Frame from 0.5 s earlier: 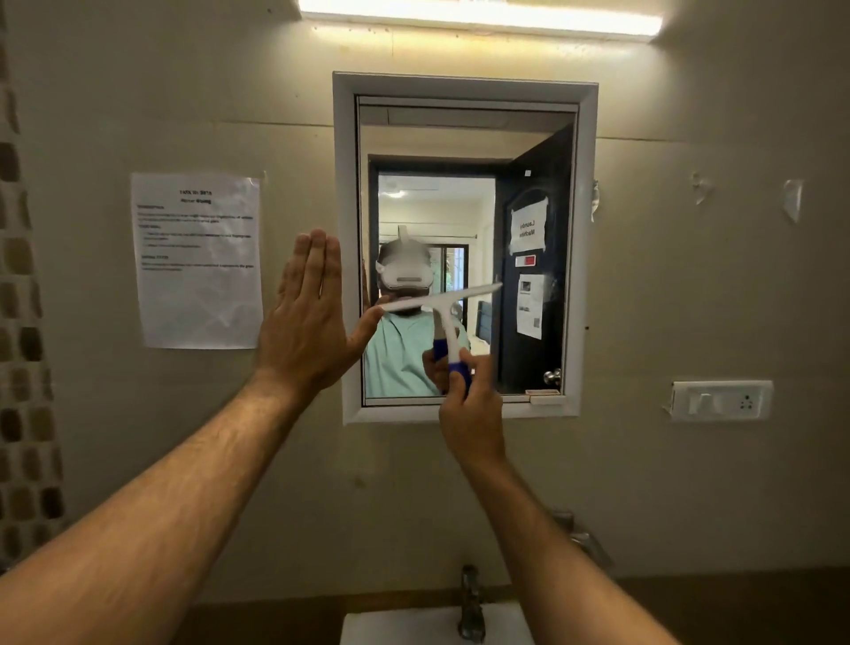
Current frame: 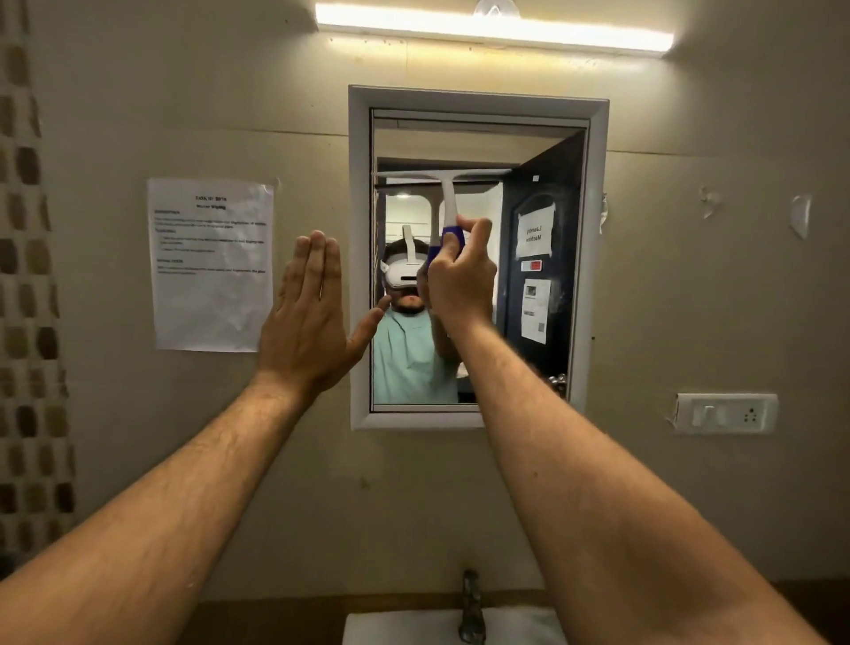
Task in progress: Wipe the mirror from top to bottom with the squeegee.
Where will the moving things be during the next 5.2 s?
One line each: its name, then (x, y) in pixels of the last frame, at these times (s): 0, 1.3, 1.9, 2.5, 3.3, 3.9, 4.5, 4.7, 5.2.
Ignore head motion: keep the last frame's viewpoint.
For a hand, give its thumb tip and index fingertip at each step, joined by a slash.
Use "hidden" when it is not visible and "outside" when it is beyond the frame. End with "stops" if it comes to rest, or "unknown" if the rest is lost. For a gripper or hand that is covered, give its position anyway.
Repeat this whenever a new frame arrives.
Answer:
white squeegee with blue handle: (449, 203) (505, 310) (505, 384) (482, 409) (437, 429) (507, 423) (547, 311) (548, 253) (546, 284)
left hand: (380, 307)/(326, 240) (414, 357)/(369, 291) (434, 389)/(388, 327) (420, 403)/(376, 342) (391, 408)/(350, 346) (440, 386)/(396, 324) (491, 341)/(452, 277) (504, 303)/(463, 239) (505, 304)/(469, 240)
right hand: (454, 239)/(459, 223) (509, 340)/(511, 327) (506, 424)/(511, 410) (481, 451)/(489, 435) (434, 472)/(446, 455) (509, 465)/(515, 453) (556, 347)/(555, 333) (557, 285)/(559, 272) (554, 319)/(555, 307)

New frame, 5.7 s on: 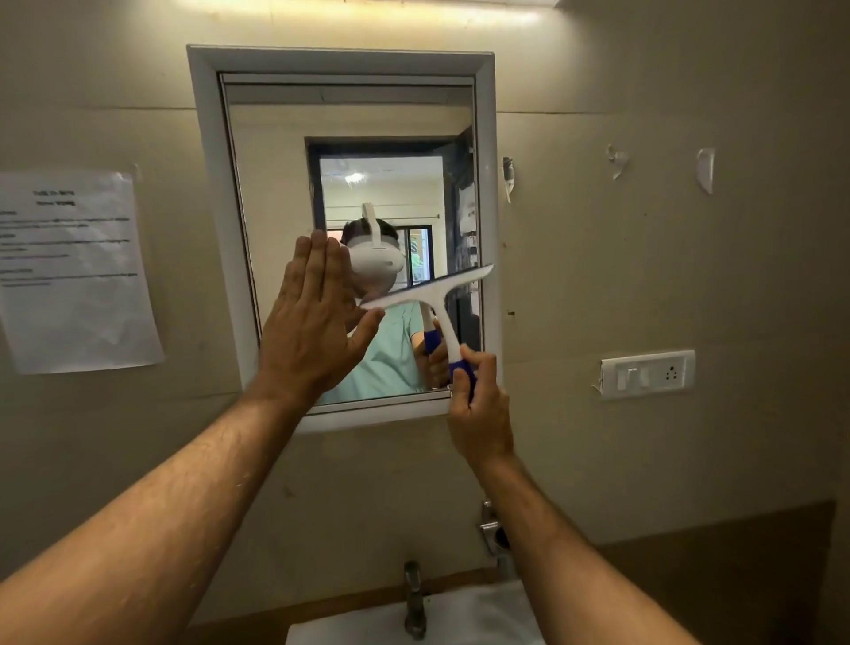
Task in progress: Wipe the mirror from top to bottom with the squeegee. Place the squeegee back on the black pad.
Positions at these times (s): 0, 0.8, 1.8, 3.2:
white squeegee with blue handle: (446, 326) (446, 335) (332, 556) outside
left hand: (379, 307)/(333, 237) (342, 348)/(290, 281) (160, 633)/(118, 560) outside
right hand: (458, 368)/(458, 353) (454, 377)/(455, 365) (318, 612)/(340, 587) outside

